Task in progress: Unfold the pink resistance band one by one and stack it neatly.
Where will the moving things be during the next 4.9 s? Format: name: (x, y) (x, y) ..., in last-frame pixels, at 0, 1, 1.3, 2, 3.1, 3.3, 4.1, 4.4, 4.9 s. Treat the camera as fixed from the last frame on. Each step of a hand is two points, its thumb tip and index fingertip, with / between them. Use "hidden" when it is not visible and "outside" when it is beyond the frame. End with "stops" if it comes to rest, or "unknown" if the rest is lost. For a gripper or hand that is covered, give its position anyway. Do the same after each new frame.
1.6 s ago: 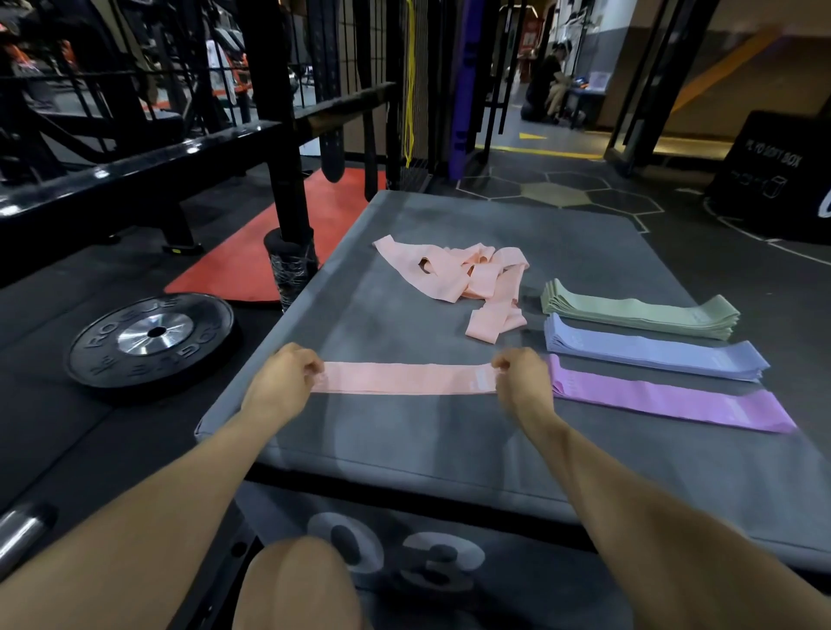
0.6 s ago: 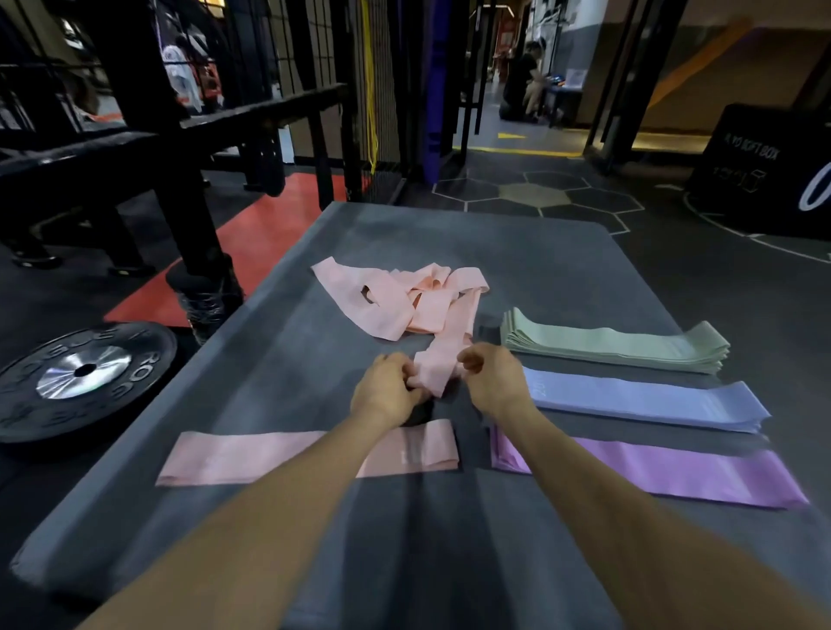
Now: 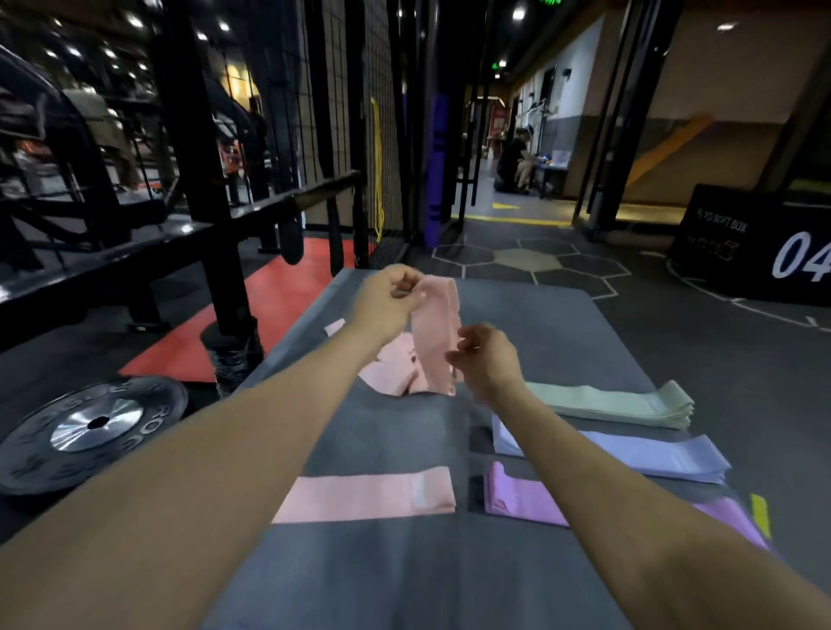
pink resistance band: (436, 333) (325, 357) (324, 368) (387, 424) (356, 399) (389, 416) (356, 434) (354, 428) (341, 433)
left hand: (422, 293)/(427, 284) (249, 221)/(244, 226) (256, 253)/(242, 264) (342, 361)/(353, 348) (267, 316)/(274, 351) (311, 377)/(330, 339) (387, 277)/(377, 283) (354, 287)/(333, 270) (342, 306)/(347, 294)
right hand: (450, 354)/(458, 334) (341, 301)/(352, 306) (379, 302)/(384, 309) (455, 277)/(450, 277) (468, 324)/(464, 320) (466, 284)/(449, 274) (421, 304)/(414, 290) (369, 321)/(387, 311) (349, 378)/(344, 355)

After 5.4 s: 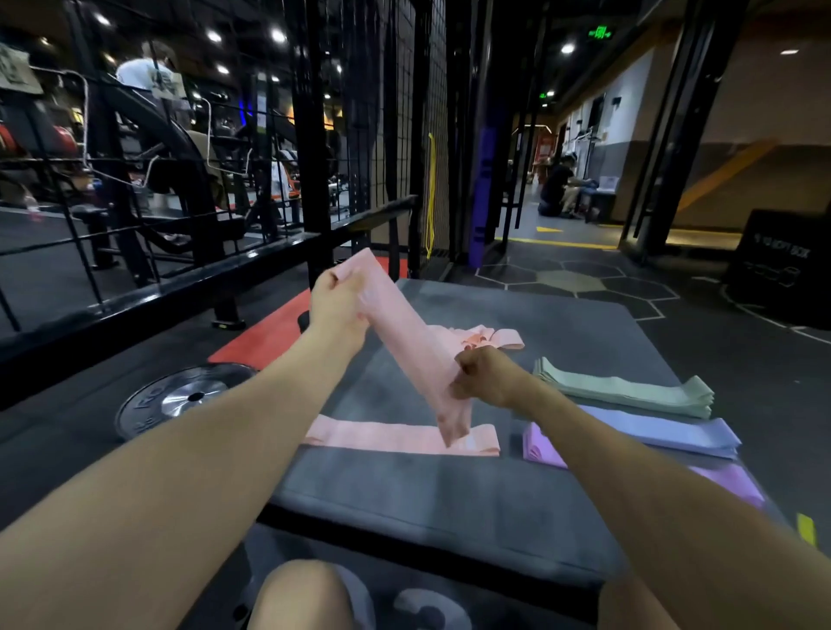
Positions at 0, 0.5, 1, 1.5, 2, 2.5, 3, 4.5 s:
pink resistance band: (410, 344) (417, 377) (457, 460) (460, 475) (431, 432) (429, 425) (444, 426) (432, 432)
left hand: (359, 276)/(361, 269) (346, 332)/(350, 324) (431, 439)/(437, 431) (455, 450)/(455, 451) (414, 420)/(421, 421) (420, 412)/(423, 414) (438, 415)/(442, 417) (406, 421)/(408, 420)
right hand: (457, 393)/(465, 394) (479, 384)/(482, 381) (471, 443)/(470, 437) (470, 454)/(469, 449) (461, 435)/(471, 426) (445, 425)/(460, 425) (460, 424)/(472, 432) (456, 433)/(468, 431)

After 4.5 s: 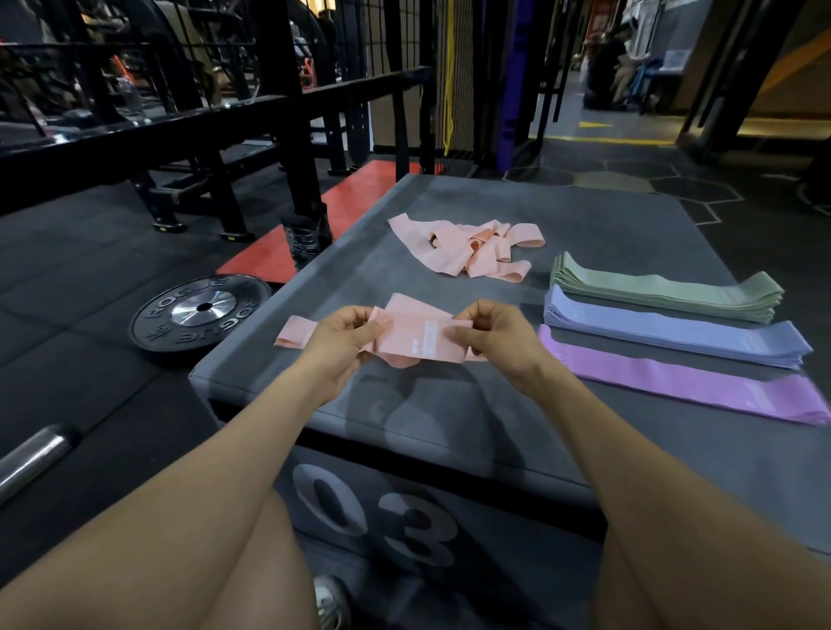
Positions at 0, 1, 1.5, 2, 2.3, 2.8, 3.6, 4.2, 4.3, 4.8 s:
pink resistance band: (415, 331) (389, 315) (389, 333) (385, 343) (387, 344) (374, 342) (372, 343) (401, 349) stops
left hand: (384, 319)/(385, 318) (276, 279)/(280, 293) (291, 299)/(283, 315) (291, 316)/(286, 319) (276, 318)/(285, 321) (283, 330)/(283, 324) (321, 337)/(327, 307) (343, 326)/(350, 299) (358, 310)/(364, 285) (443, 265)/(443, 246)
right hand: (445, 333)/(457, 330) (529, 313)/(544, 332) (487, 321)/(499, 327) (481, 326)/(497, 317) (420, 331)/(421, 315) (374, 351)/(373, 324) (373, 354)/(372, 325) (377, 337)/(380, 314) (394, 321)/(396, 299) (470, 257)/(469, 243)

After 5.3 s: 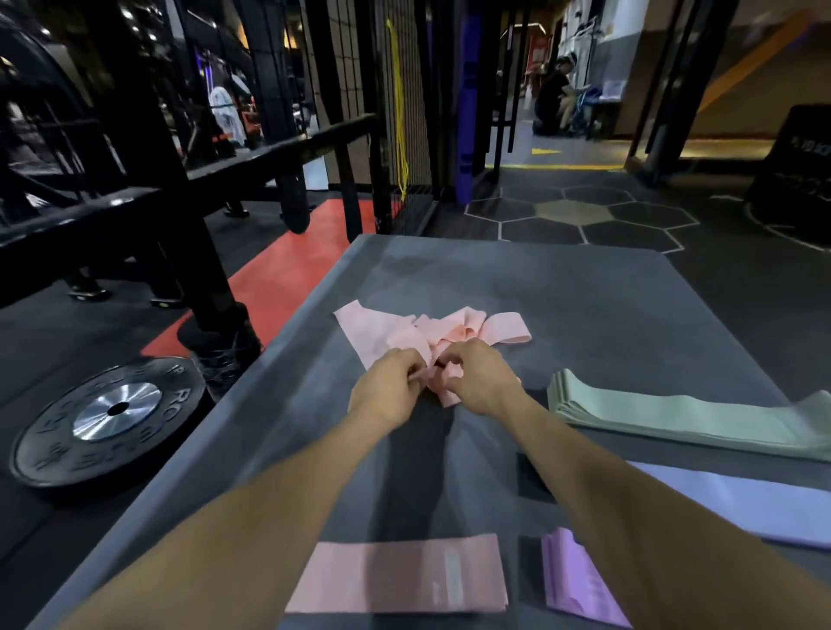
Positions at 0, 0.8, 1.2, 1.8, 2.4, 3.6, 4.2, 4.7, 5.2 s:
pink resistance band: (390, 338) (340, 428) (354, 473) (321, 551) (386, 498) (339, 529) (366, 499) (338, 517) (333, 547)
left hand: (415, 376)/(421, 377) (284, 345)/(277, 354) (226, 362)/(211, 381) (275, 361)/(255, 385) (349, 433)/(342, 378) (374, 489)/(352, 431) (245, 573)/(228, 579) (155, 559)/(165, 527) (175, 543)/(165, 515)
right hand: (448, 373)/(441, 374) (360, 394)/(366, 416) (389, 382)/(348, 349) (314, 440)/(318, 474) (361, 345)/(364, 383) (318, 354)/(318, 368) (588, 454)/(565, 437) (526, 512)/(524, 508) (492, 539)/(507, 537)

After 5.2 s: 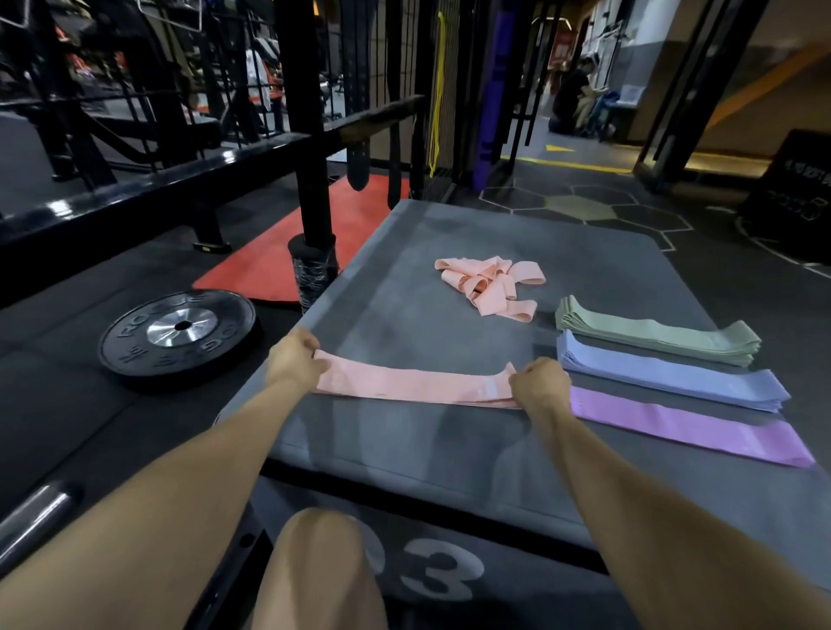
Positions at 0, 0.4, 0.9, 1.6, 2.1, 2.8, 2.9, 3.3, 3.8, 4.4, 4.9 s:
pink resistance band: (413, 383) (406, 385) (396, 384) (408, 385) (431, 388) (417, 388) stops
pink resistance band: hidden hidden hidden hidden hidden (497, 293) (497, 293) (497, 293) (492, 288) (498, 254) (502, 267)
left hand: (322, 362)/(312, 347) (320, 356)/(315, 350) (310, 384)/(316, 357) (357, 358)/(357, 334) (412, 398)/(421, 366) (448, 345)/(450, 323) (456, 333)/(458, 311) (466, 318)/(467, 300) (465, 310)/(462, 291) (484, 234)/(481, 216) (506, 167)/(503, 158)
right hand: (520, 375)/(527, 381) (504, 372)/(505, 349) (399, 401)/(404, 361) (425, 401)/(428, 359) (482, 407)/(484, 379) (490, 344)/(491, 323) (494, 330)/(494, 310) (498, 304)/(510, 291) (503, 286)/(497, 288) (514, 214)/(518, 213) (534, 153)/(540, 144)

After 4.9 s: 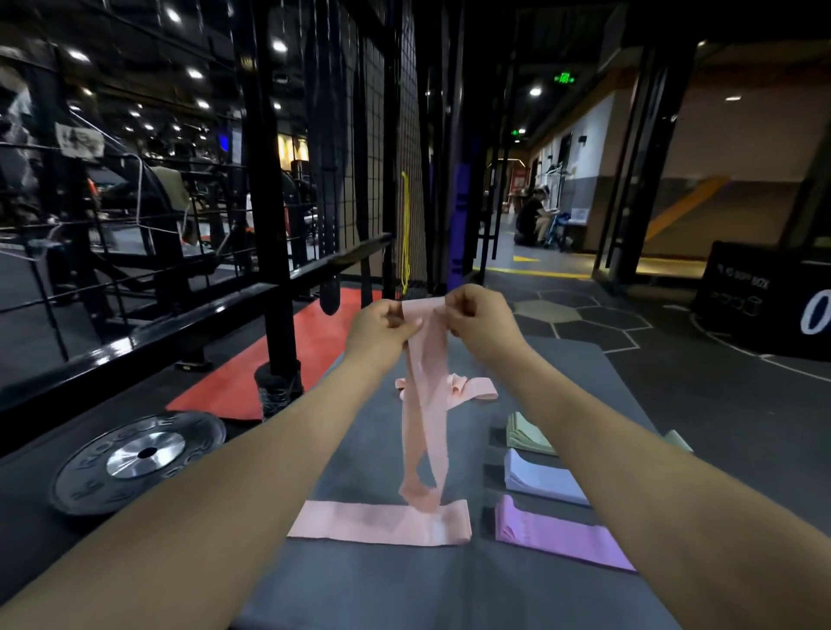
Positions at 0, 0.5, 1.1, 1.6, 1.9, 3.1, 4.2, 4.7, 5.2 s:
pink resistance band: (425, 403) (431, 420) (439, 429) (400, 455) (379, 462) (300, 519) (361, 523) (344, 523) (336, 517)
left hand: (420, 321)/(416, 315) (434, 330)/(432, 320) (433, 331)/(441, 329) (364, 348)/(367, 347) (315, 388)/(317, 378) (252, 446)/(255, 435) (253, 508)/(258, 500) (267, 534)/(274, 476) (272, 538)/(280, 485)
right hand: (441, 311)/(442, 306) (445, 327)/(447, 311) (438, 353)/(448, 343) (413, 464)/(424, 454) (411, 490)/(408, 496) (382, 535)/(389, 512) (471, 514)/(467, 502) (327, 547)/(335, 492) (319, 534)/(320, 495)

